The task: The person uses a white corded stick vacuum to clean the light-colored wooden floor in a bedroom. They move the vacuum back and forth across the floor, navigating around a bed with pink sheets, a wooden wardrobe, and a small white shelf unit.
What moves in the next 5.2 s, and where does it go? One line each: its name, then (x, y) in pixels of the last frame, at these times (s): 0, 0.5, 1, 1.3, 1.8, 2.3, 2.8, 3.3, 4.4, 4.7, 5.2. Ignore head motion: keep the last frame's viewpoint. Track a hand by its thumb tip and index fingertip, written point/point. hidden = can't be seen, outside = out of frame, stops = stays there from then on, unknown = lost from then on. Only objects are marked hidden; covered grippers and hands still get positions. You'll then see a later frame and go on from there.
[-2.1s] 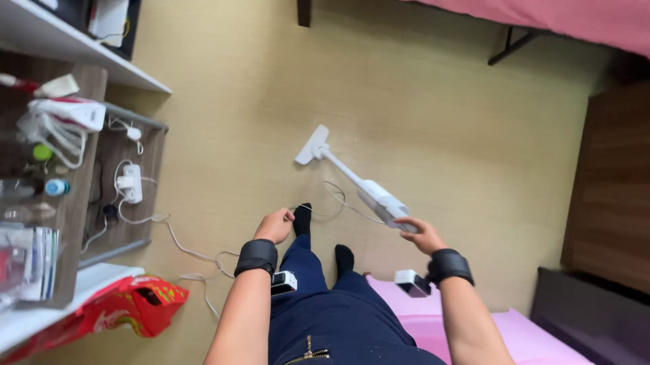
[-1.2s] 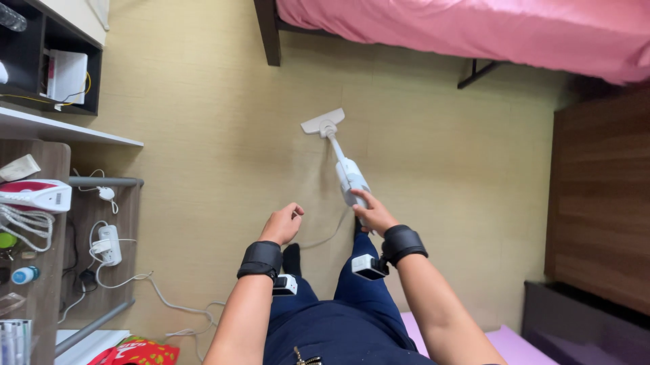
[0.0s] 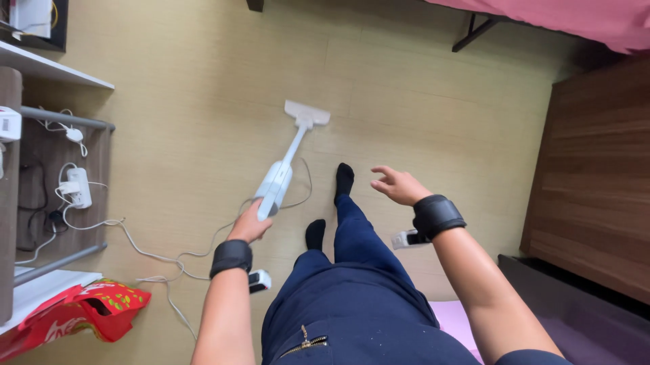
white corded stick vacuum: (277, 177) (251, 256) (326, 190) (395, 160) (384, 197) (376, 193) (480, 131) (464, 132) (484, 65) (445, 84) (530, 52)
left hand: (269, 221)/(267, 200) (216, 308)/(221, 280) (296, 225)/(301, 202) (373, 204)/(373, 181) (359, 255)/(355, 234) (345, 247)/(342, 222) (458, 176)/(448, 160) (449, 164)/(436, 149) (455, 100)/(454, 80) (411, 121)/(412, 102) (504, 84)/(504, 68)
right hand: (372, 182)/(372, 170) (418, 220)/(421, 207) (488, 238)/(487, 227) (533, 246)/(529, 235) (565, 249)/(559, 239) (561, 241)/(559, 229) (584, 217)/(578, 206) (594, 204)/(586, 195) (604, 154)/(598, 149) (603, 138)/(596, 134) (605, 152)/(596, 148)

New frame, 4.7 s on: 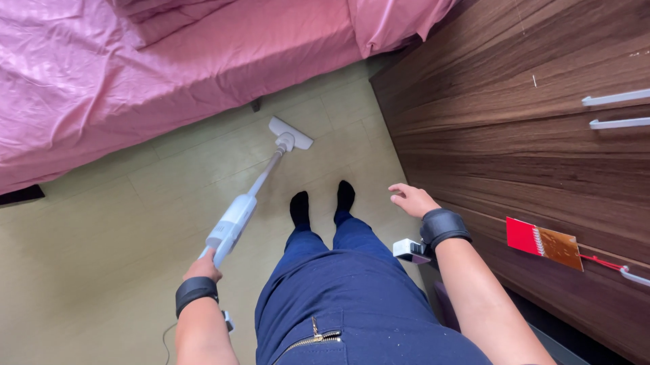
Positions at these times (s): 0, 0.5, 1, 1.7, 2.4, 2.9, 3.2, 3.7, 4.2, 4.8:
white corded stick vacuum: (241, 210) (285, 151) (243, 208) (309, 159) (250, 196) (294, 179) (325, 181) (311, 247) (288, 309) outside
left hand: (219, 276)/(216, 251) (278, 196)/(272, 178) (204, 266)/(207, 243) (283, 194)/(287, 183) (203, 240)/(209, 224) (251, 206)/(260, 197) (296, 213)/(303, 201) (279, 291)/(282, 275) outside/(262, 349) outside
right hand: (392, 197)/(390, 188) (402, 208)/(400, 199) (402, 216)/(400, 207) (407, 218)/(406, 210) (404, 211)/(403, 202) (404, 236)/(404, 227) (409, 248)/(408, 238) (424, 274)/(421, 262) (423, 301)/(420, 288) (372, 348)/(370, 331)

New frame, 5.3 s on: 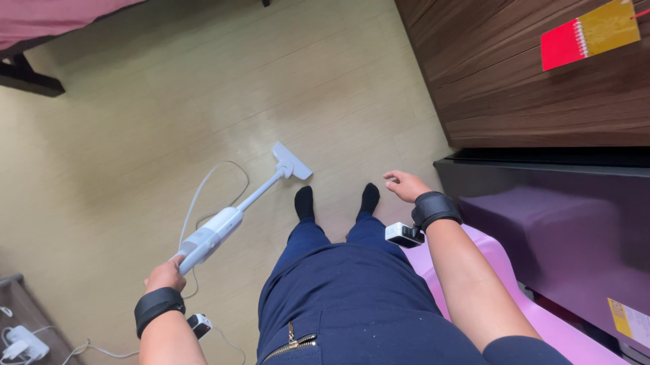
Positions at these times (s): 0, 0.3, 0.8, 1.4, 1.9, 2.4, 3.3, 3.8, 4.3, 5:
white corded stick vacuum: (223, 224) (279, 177) (383, 136) (337, 176) (277, 231) (242, 296) (288, 194) (248, 296) (257, 274) (302, 214)
left hand: (175, 281)/(184, 258) (237, 217)/(245, 206) (356, 171)/(360, 163) (306, 216)/(309, 206) (240, 276)/(245, 263) (217, 363)/(212, 342) (262, 273)/(248, 266) (239, 350)/(222, 350) (248, 323)/(234, 324) (281, 270)/(273, 251)
right hand: (386, 184)/(385, 175) (414, 181)/(412, 173) (470, 181)/(465, 172) (440, 194)/(438, 187) (400, 202)/(397, 193) (399, 200)/(396, 191) (407, 198)/(404, 189) (405, 192)/(401, 183) (398, 190)/(395, 181) (413, 189)/(410, 180)

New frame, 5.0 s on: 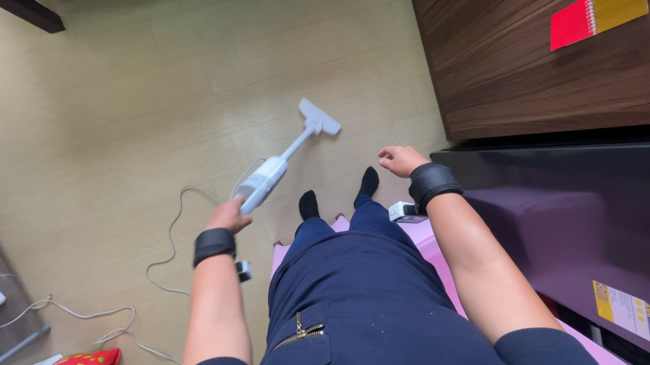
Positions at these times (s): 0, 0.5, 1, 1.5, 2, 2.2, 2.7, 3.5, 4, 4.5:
white corded stick vacuum: (270, 172) (249, 204) (307, 169) (343, 156) (338, 160) (340, 159) (365, 152) (372, 146) (335, 156) (330, 165)
left hand: (240, 223)/(235, 204) (209, 248)/(208, 226) (275, 201)/(279, 187) (314, 183)/(320, 175) (304, 187)/(312, 175) (306, 185)/(315, 174) (337, 178)/(343, 169) (348, 166)/(348, 159) (300, 181)/(306, 167) (295, 186)/(302, 180)
right hand: (381, 161)/(381, 154) (382, 155)/(382, 149) (391, 154)/(390, 150) (414, 153)/(413, 152) (432, 154)/(429, 152) (434, 155)/(431, 153) (441, 159)/(437, 156) (444, 161)/(440, 158) (430, 162)/(427, 160) (408, 169)/(405, 166)

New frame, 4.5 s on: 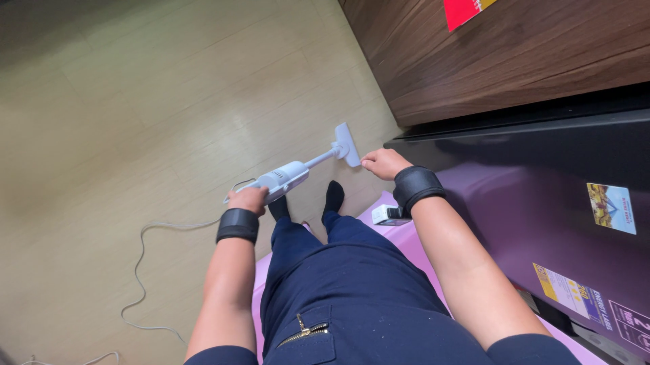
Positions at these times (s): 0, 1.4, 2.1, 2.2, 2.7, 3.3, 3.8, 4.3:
white corded stick vacuum: (289, 175) (259, 179) (275, 160) (264, 165) (198, 195) (203, 152) (185, 150) (164, 80)
left hand: (257, 204)/(265, 196) (238, 213)/(225, 205) (268, 194)/(255, 187) (258, 198)/(243, 193) (206, 229)/(191, 235) (218, 175)/(203, 182) (183, 185)/(173, 190) (175, 110)/(163, 111)
right hand: (363, 164)/(362, 161) (348, 181)/(347, 177) (341, 176)/(340, 172) (340, 175)/(339, 171) (293, 175)/(295, 170) (254, 161)/(256, 156) (245, 116)/(249, 116) (234, 108)/(241, 107)

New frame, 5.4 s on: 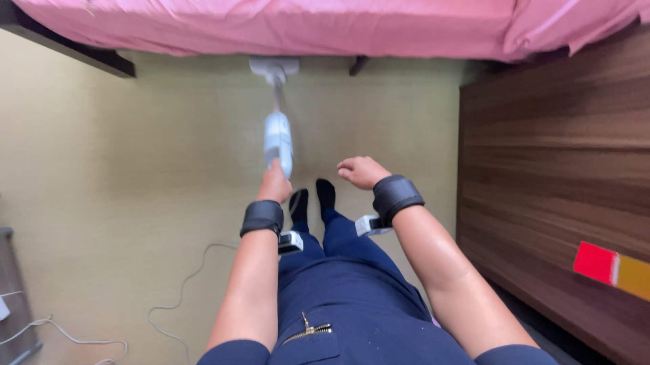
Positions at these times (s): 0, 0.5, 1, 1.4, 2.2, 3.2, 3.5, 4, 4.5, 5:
white corded stick vacuum: (277, 130) (271, 117) (274, 106) (272, 125) (246, 95) (220, 106) (198, 108) (158, 113) (126, 94) (86, 141)
left hand: (282, 178)/(276, 162) (286, 165)/(269, 144) (283, 141)/(279, 133) (280, 163)/(281, 148) (128, 178)/(137, 170) (105, 160)/(117, 151) (46, 199)/(58, 191) (21, 207)/(30, 199) outside outside
right hand: (339, 171)/(338, 166) (289, 173)/(287, 136) (282, 147)/(295, 115) (279, 160)/(298, 143) (246, 115)/(266, 106) (237, 141)/(245, 113) (211, 138)/(219, 111) (185, 149)/(181, 119) (147, 129)/(151, 97) (114, 175)/(104, 150)

